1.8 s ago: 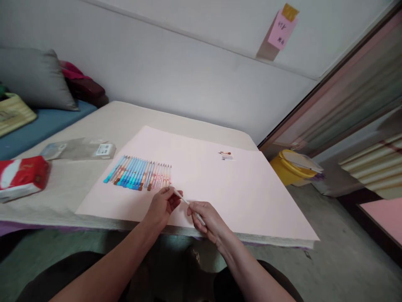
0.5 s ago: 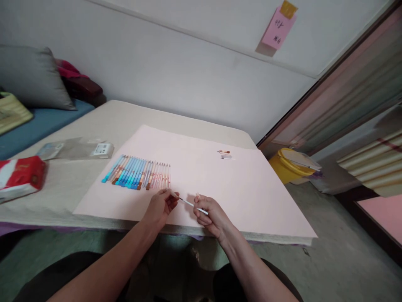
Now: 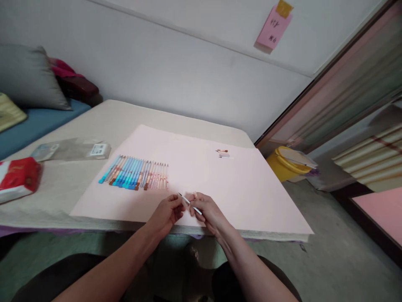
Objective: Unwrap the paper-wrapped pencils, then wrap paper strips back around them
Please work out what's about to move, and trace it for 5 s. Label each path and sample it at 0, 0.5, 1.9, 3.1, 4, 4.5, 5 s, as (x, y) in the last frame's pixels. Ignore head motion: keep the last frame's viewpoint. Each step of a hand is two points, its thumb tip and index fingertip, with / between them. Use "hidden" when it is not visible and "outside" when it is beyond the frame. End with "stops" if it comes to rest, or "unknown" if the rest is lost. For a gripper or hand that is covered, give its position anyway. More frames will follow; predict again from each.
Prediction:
white pen with patterned sleeve: (191, 205) (191, 208) (189, 210) (184, 201) (224, 160) stops
left hand: (184, 198)/(183, 199) (187, 200)/(186, 201) (185, 199)/(182, 203) (187, 200)/(185, 204) (192, 201)/(187, 204) unknown
right hand: (192, 205)/(190, 203) (190, 205)/(189, 205) (186, 204)/(187, 211) (187, 209)/(180, 202) (226, 163)/(223, 162) stops

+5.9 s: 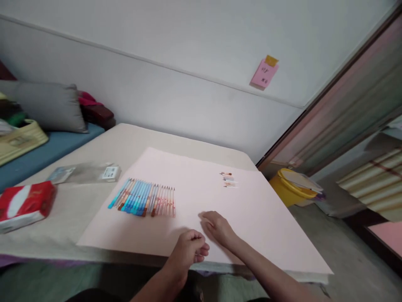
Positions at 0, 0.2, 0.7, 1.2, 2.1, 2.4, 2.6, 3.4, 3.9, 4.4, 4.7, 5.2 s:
pen with pink patterned sleeve: (174, 201) (174, 201) (175, 201) (175, 202) (187, 230) (198, 239) (195, 241) (197, 239) (197, 241) (199, 243) (199, 243) (196, 236)
left hand: (207, 237)/(206, 241) (202, 237)/(201, 240) (192, 231)/(190, 233) (187, 226)/(186, 224) (181, 214)/(183, 214) (191, 222)/(193, 218) (191, 223)/(190, 225) (190, 222)/(190, 218) stops
right hand: (206, 221)/(200, 216) (185, 214)/(181, 208) (178, 212)/(180, 212) (181, 211)/(182, 211) (194, 238)/(191, 240) (197, 231)/(194, 243) (193, 237)/(192, 249) (196, 236)/(194, 246) stops

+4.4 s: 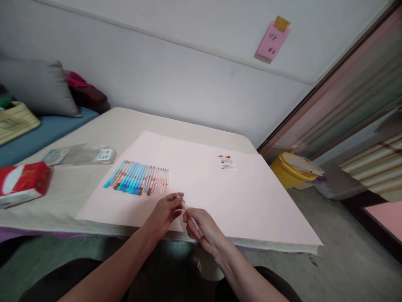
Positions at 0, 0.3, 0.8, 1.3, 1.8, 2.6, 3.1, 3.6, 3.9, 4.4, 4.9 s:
pen with pink patterned sleeve: (192, 216) (191, 217) (188, 211) (184, 206) (183, 202) (187, 209) (189, 209) (194, 211) (200, 208) (195, 206) (191, 211)
left hand: (181, 199)/(183, 194) (182, 199)/(184, 194) (182, 198)/(183, 196) (173, 193)/(172, 194) (180, 198)/(179, 198) (182, 199)/(181, 196) (178, 197)/(178, 193) (176, 196)/(176, 193) (175, 196)/(174, 193) (187, 205)/(188, 203) (189, 209)/(187, 208)
right hand: (189, 213)/(186, 220) (188, 213)/(186, 221) (190, 213)/(187, 220) (193, 208)/(190, 216) (197, 197)/(189, 205) (189, 209)/(187, 209) (193, 213)/(184, 207) (197, 213)/(188, 205) (202, 210)/(193, 203) (197, 207)/(191, 202) (194, 212)/(188, 206)

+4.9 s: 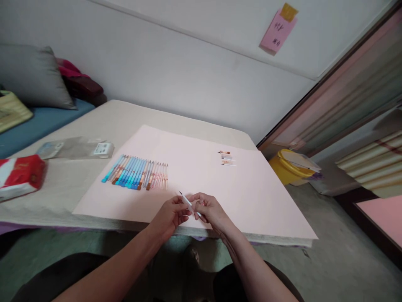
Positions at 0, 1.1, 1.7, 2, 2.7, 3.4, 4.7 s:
pen with pink patterned sleeve: (191, 206) (191, 210) (190, 213) (185, 207) (188, 196) (230, 169) (230, 166)
right hand: (194, 207)/(188, 201) (196, 202)/(189, 198) (186, 205)/(181, 205) (187, 210)/(178, 207) (190, 198)/(184, 196) (230, 169)/(228, 173) (234, 168)/(230, 165)

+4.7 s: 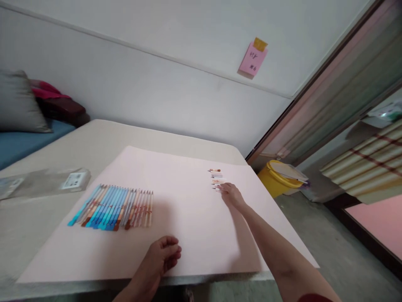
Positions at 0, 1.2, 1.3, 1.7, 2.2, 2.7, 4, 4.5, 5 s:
pen with peach patterned sleeve: (151, 209) (151, 209) (151, 209) (153, 204) (166, 236) (165, 250) (169, 247) stops
left hand: (180, 244)/(177, 242) (172, 255)/(171, 253) (167, 250)/(167, 249) (165, 251)/(163, 251) (154, 234)/(155, 229) (165, 238)/(167, 241) (165, 238)/(165, 232) (165, 239)/(166, 229) (167, 240)/(168, 230)
right hand: (224, 190)/(220, 187) (157, 219)/(155, 211) (153, 215)/(153, 208) (155, 213)/(156, 212) (169, 240)/(165, 238) (166, 250)/(165, 264) (169, 249)/(168, 262) stops

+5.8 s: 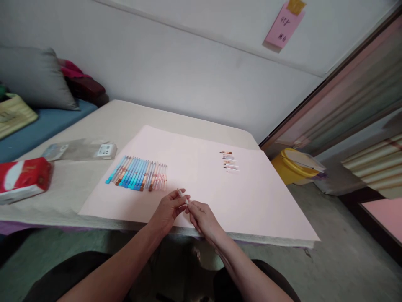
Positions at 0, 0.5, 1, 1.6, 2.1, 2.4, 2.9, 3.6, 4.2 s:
pen with peach patterned sleeve: (187, 202) (188, 202) (186, 201) (187, 198) (190, 195) (189, 198) (186, 201) (193, 211) (188, 206)
left hand: (186, 196)/(186, 191) (185, 197)/(185, 192) (182, 193)/(181, 191) (172, 183)/(171, 185) (181, 191)/(181, 190) (187, 201)/(187, 198) (188, 199)/(186, 202) (192, 204)/(191, 207) (193, 207)/(190, 208)
right hand: (189, 202)/(188, 212) (189, 203)/(188, 212) (189, 204)/(182, 203) (192, 203)/(187, 206) (197, 200)/(191, 202) (195, 201)/(191, 209) (188, 205)/(188, 214) (193, 199)/(189, 198) (189, 204)/(182, 206)

